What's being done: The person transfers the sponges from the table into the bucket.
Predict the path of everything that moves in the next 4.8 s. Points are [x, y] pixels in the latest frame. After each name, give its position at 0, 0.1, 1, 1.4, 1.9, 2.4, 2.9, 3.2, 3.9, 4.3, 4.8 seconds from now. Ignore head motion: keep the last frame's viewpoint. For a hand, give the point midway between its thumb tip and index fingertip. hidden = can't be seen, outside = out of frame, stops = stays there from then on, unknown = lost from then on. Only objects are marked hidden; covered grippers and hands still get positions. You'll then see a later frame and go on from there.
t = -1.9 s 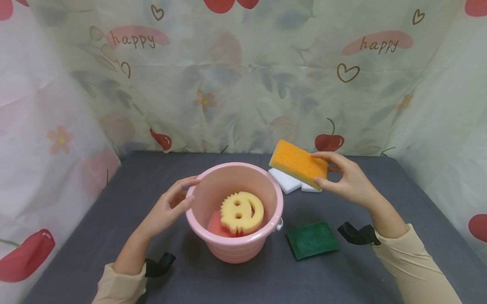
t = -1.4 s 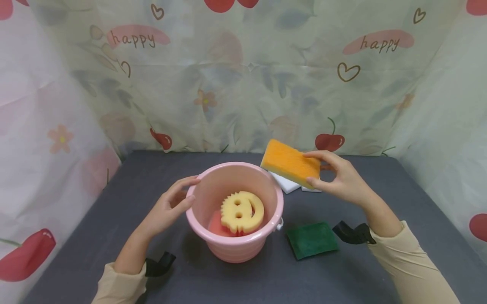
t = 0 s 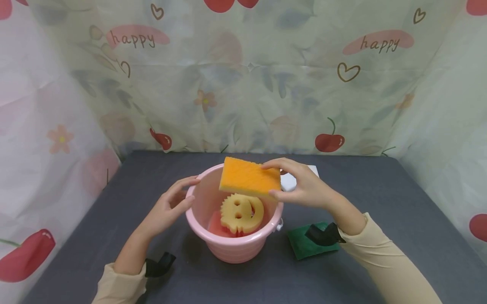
orange sponge: [250, 177] [248, 179] [239, 187] [239, 189] [240, 202] stops
right hand: [265, 180] [263, 181] [253, 188] [251, 190] [248, 191] [269, 183] [292, 184] [300, 197] [312, 216] [313, 225] [313, 231]

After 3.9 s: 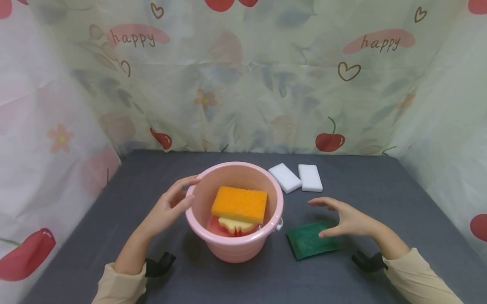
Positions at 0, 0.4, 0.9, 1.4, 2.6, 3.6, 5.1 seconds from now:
green scouring sponge: [313, 240] [313, 240] [312, 239] [312, 230] [314, 203] [318, 186] [289, 175]
right hand: [312, 216] [313, 225] [314, 231] [312, 221] [318, 200] [322, 186] [298, 176]

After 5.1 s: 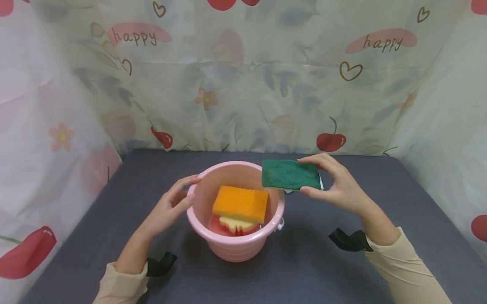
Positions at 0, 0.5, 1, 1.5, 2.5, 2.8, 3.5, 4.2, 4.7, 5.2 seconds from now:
green scouring sponge: [291, 175] [277, 179] [261, 186] [250, 191] [234, 204] [233, 208] [239, 232] stops
right hand: [299, 175] [285, 179] [271, 186] [259, 190] [241, 204] [238, 208] [244, 202] [290, 159] [309, 166] [310, 174]

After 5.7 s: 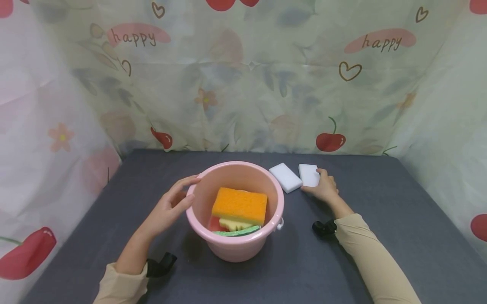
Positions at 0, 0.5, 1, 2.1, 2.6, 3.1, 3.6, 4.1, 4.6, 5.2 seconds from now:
white sponge: [309, 176] [313, 173] [315, 169] [309, 159] [303, 156] [297, 152] [288, 152] [275, 160] [258, 169] [247, 180]
right hand: [309, 177] [313, 174] [314, 172] [309, 165] [303, 163] [298, 162] [293, 164] [283, 172] [271, 181] [261, 191]

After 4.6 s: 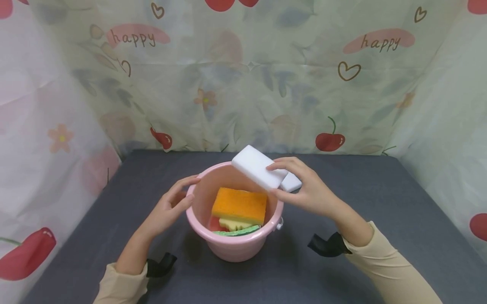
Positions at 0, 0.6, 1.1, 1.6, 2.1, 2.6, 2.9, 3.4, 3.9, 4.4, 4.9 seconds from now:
white sponge: [257, 169] [247, 180] [241, 186] [244, 197] stops
right hand: [270, 181] [260, 191] [254, 195] [253, 195] [261, 184] [276, 167] [285, 164] [289, 172] [288, 178] stops

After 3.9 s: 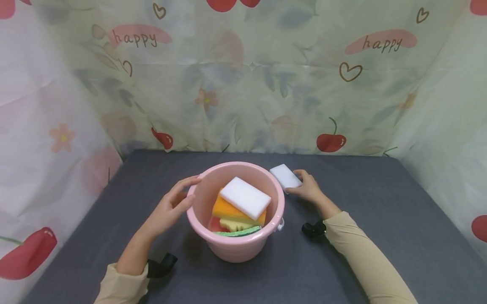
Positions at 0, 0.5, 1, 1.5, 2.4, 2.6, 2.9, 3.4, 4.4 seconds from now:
white sponge: [285, 177] [286, 176] [288, 173] [290, 170] [291, 164] [291, 162] [289, 160] hidden [256, 176]
right hand: [289, 179] [289, 179] [291, 177] [294, 174] [296, 169] [295, 167] [294, 165] [289, 165] [268, 185]

